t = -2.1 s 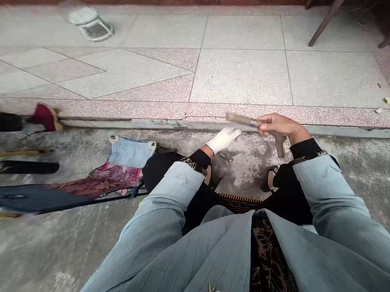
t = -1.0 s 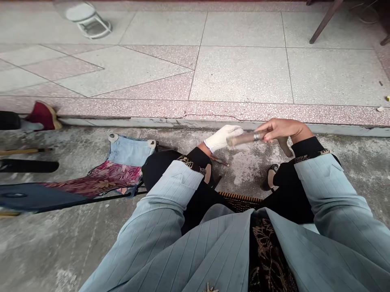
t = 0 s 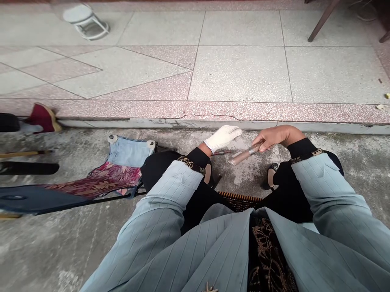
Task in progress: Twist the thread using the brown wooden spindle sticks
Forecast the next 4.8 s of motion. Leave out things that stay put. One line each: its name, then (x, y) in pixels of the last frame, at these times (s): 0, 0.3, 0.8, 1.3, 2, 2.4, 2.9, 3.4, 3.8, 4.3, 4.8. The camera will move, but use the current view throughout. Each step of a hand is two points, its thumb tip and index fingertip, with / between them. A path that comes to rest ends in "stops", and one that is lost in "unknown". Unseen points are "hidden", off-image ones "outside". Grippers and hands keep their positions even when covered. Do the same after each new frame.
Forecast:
brown wooden spindle stick: (254, 149) (265, 112) (258, 129) (253, 150) (262, 118) (255, 150) (269, 108) (258, 143) (265, 129) (258, 126) (263, 132)
left hand: (243, 131)/(237, 140) (248, 135)/(246, 145) (250, 145)/(246, 152) (243, 135)/(239, 141) (252, 147)/(248, 154) (240, 131)/(238, 138) (250, 144)/(247, 152) (241, 128)/(240, 132) (241, 128)/(241, 133) (247, 144)/(242, 147) (249, 133)/(243, 146)
right hand: (261, 153)/(255, 153) (262, 115)/(261, 116) (259, 134)/(259, 132) (258, 156)/(253, 156) (262, 122)/(263, 121) (260, 153)/(258, 153) (266, 112)/(265, 112) (260, 147)/(257, 147) (267, 138)/(255, 132) (258, 131)/(256, 128) (264, 139)/(254, 135)

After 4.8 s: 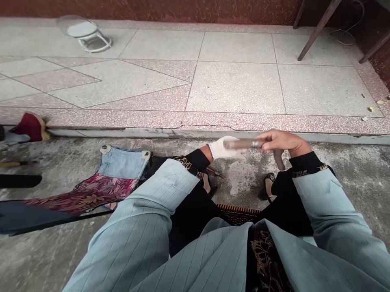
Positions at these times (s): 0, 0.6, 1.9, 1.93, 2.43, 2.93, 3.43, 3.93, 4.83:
brown wooden spindle stick: (259, 144) (255, 146) (256, 148) (258, 140) (261, 129) (267, 134) (264, 125) (265, 137) (257, 150)
left hand: (246, 144)/(240, 157) (242, 149)/(240, 149) (242, 144)/(241, 145) (243, 143)/(242, 145) (249, 149)/(245, 150) unknown
right hand: (260, 151)/(250, 146) (258, 152)/(257, 151) (261, 155)/(249, 150) (262, 148)/(251, 142) (262, 134)/(260, 127) (268, 141)/(256, 133) (264, 131)/(263, 124) (266, 142)/(254, 134) (261, 155)/(250, 150)

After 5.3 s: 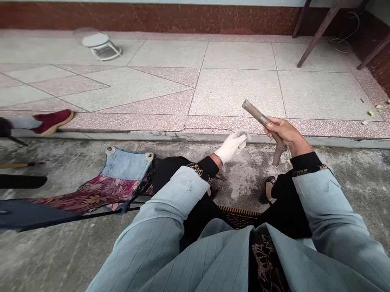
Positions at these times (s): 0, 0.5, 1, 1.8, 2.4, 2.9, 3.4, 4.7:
brown wooden spindle stick: (267, 122) (256, 153) (267, 125) (252, 154) (266, 126) (254, 155) (268, 125) (259, 134)
left hand: (249, 135)/(250, 140) (247, 146)/(245, 146) (246, 137)/(249, 140) (236, 135)/(237, 135) (245, 141)/(245, 140) (240, 140)/(238, 139) (246, 143)/(247, 145) (250, 150)/(250, 152)
right hand: (264, 125)/(259, 117) (261, 155)/(254, 151) (265, 128)/(258, 120) (256, 157)/(247, 152) (262, 124)/(259, 120) (258, 158)/(250, 152) (264, 128)/(260, 120) (259, 139)/(257, 131)

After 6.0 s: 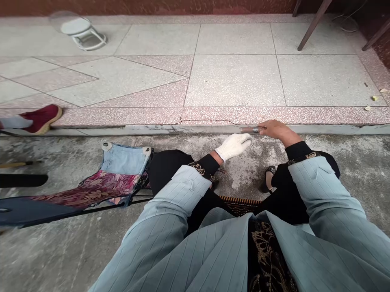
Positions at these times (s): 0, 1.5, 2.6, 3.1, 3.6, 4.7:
brown wooden spindle stick: (258, 130) (256, 144) (256, 140) (263, 118) (257, 134) (256, 129)
left hand: (249, 141)/(251, 141) (243, 137)/(243, 138) (245, 144)/(245, 144) (246, 134)/(247, 139) (247, 141)/(247, 143) (245, 140)/(245, 139)
right hand: (260, 134)/(257, 129) (260, 149)/(252, 146) (260, 143)/(258, 142) (259, 120)/(258, 120) (260, 137)/(259, 135) (259, 134)/(257, 130)

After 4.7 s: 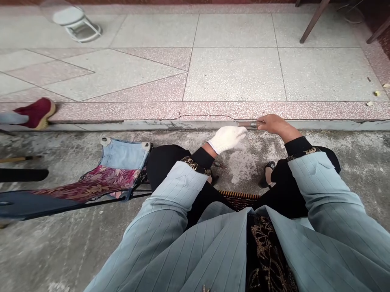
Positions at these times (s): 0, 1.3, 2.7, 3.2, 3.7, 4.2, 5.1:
brown wooden spindle stick: (256, 124) (256, 143) (255, 125) (258, 128) (260, 120) (258, 121) (259, 117)
left hand: (244, 135)/(245, 134) (240, 132)/(241, 133) (241, 138)/(241, 141) (239, 134)/(241, 137) (241, 136)/(242, 138) (238, 131)/(240, 135) (245, 136)/(247, 139)
right hand: (258, 129)/(257, 126) (262, 147)/(253, 145) (255, 129)/(252, 127) (259, 137)/(246, 131) (260, 124)/(257, 121) (259, 129)/(248, 122) (257, 121)/(250, 113)

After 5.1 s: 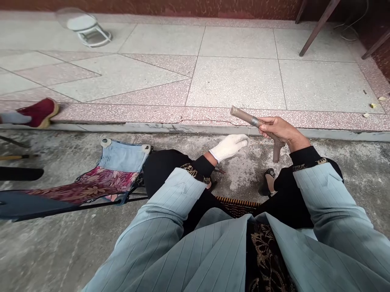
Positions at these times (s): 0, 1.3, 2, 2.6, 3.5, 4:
brown wooden spindle stick: (260, 125) (263, 151) (272, 109) (267, 110) (263, 110) (263, 110)
small coil of grey thread: (243, 140) hidden (236, 128) (235, 130) (233, 128) (232, 127)
left hand: (246, 142)/(248, 146) (244, 144)/(245, 147) (232, 115)/(244, 123) (243, 133)/(242, 130) (243, 126)/(241, 131) (240, 123)/(238, 129)
right hand: (259, 129)/(251, 121) (267, 155)/(260, 153) (276, 107)/(263, 103) (269, 109)/(259, 101) (264, 109)/(255, 104) (264, 115)/(256, 107)

